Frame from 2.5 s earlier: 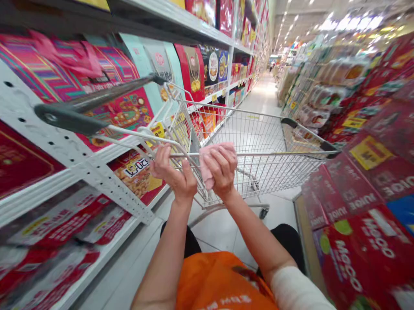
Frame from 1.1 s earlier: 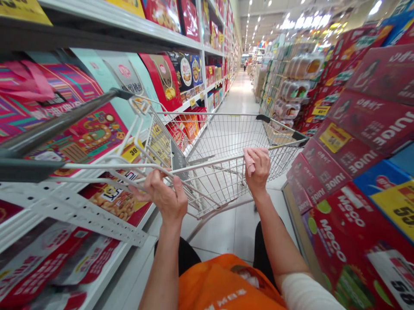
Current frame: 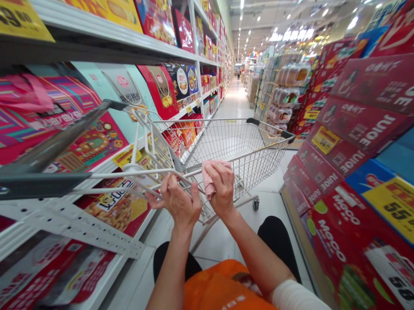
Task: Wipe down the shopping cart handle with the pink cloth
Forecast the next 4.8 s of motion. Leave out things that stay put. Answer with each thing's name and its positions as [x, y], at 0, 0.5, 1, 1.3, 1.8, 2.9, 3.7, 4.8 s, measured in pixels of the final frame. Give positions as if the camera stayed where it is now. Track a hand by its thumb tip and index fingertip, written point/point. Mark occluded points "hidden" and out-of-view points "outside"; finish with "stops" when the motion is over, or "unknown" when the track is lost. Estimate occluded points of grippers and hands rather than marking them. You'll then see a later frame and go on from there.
metal shopping cart: [204, 162] [204, 161] [201, 163] [198, 165] [196, 170] [199, 170] [195, 171] [193, 169]
pink cloth: [212, 175] [245, 162] [213, 179] [197, 190] [138, 194] [161, 195] [185, 201] [183, 218]
left hand: [193, 184]/[176, 171] [194, 183]/[177, 172] [191, 187]/[177, 172] [165, 203]/[142, 191] [120, 201]/[95, 184] [119, 215]/[102, 201] [108, 215]/[106, 198] [109, 222]/[138, 190]
right hand: [210, 180]/[206, 166] [243, 165]/[241, 153] [209, 183]/[207, 169] [191, 194]/[189, 181] [135, 198]/[115, 188] [158, 208]/[142, 198] [183, 207]/[174, 197] [177, 224]/[170, 215]

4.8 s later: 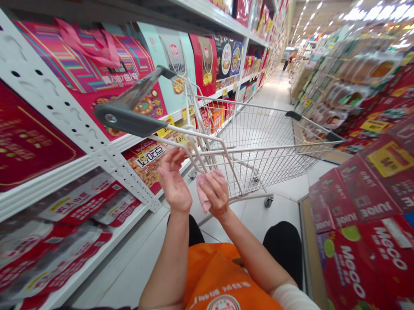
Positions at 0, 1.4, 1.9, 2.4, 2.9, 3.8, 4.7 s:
metal shopping cart: [236, 145] [241, 142] [246, 145] [247, 143] [247, 145] [250, 144] [251, 144]
pink cloth: [207, 189] [225, 187] [236, 183] [232, 188] [230, 202] [243, 196] [232, 195]
left hand: [159, 169]/[180, 151] [196, 165]/[202, 156] [203, 167]/[206, 159] [209, 167]/[204, 155] [212, 170]/[202, 157] [224, 171]/[216, 162] [223, 171]/[218, 168]
right hand: [201, 193]/[197, 183] [222, 192]/[219, 182] [231, 191]/[230, 180] [225, 198]/[224, 186] [229, 206]/[226, 197] [241, 198]/[242, 190] [224, 194]/[225, 191]

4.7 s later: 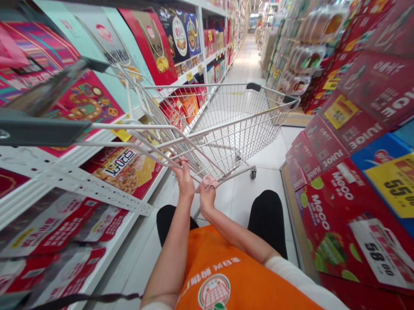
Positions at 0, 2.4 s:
metal shopping cart: [207, 128] [175, 110]
left hand: [182, 162]/[182, 160] outside/[81, 107]

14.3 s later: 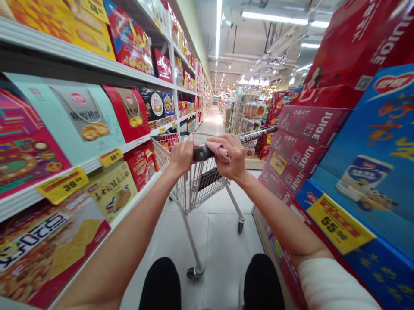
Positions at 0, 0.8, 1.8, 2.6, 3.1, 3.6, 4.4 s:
metal shopping cart: [201, 171] [196, 166] [190, 164] [198, 171] [200, 170] [197, 171] [195, 170]
pink cloth: [219, 152] [246, 146] [245, 135] [232, 159] [267, 157] [260, 146] [271, 151]
right hand: [214, 153]/[207, 143] [242, 151]/[231, 144] [245, 141]/[247, 142] [228, 159]/[229, 159] [270, 161]/[264, 151] [259, 138]/[260, 134] [270, 149]/[271, 147]

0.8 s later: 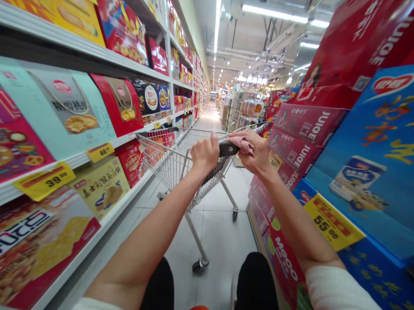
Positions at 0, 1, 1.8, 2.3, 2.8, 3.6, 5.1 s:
pink cloth: [243, 145] [242, 132] [228, 157] [264, 156] [257, 145] [268, 150] [252, 173]
left hand: [213, 136]/[214, 145] [202, 146]/[202, 166] [218, 165]/[222, 170] [224, 166]/[212, 173] [231, 171]/[218, 177] [228, 166]/[216, 173] [236, 170]/[221, 174]
right hand: [239, 149]/[228, 142] [242, 139]/[244, 140] [225, 157]/[225, 157] [267, 160]/[261, 150] [256, 137]/[257, 133] [268, 148]/[268, 146] [250, 179]/[248, 167]

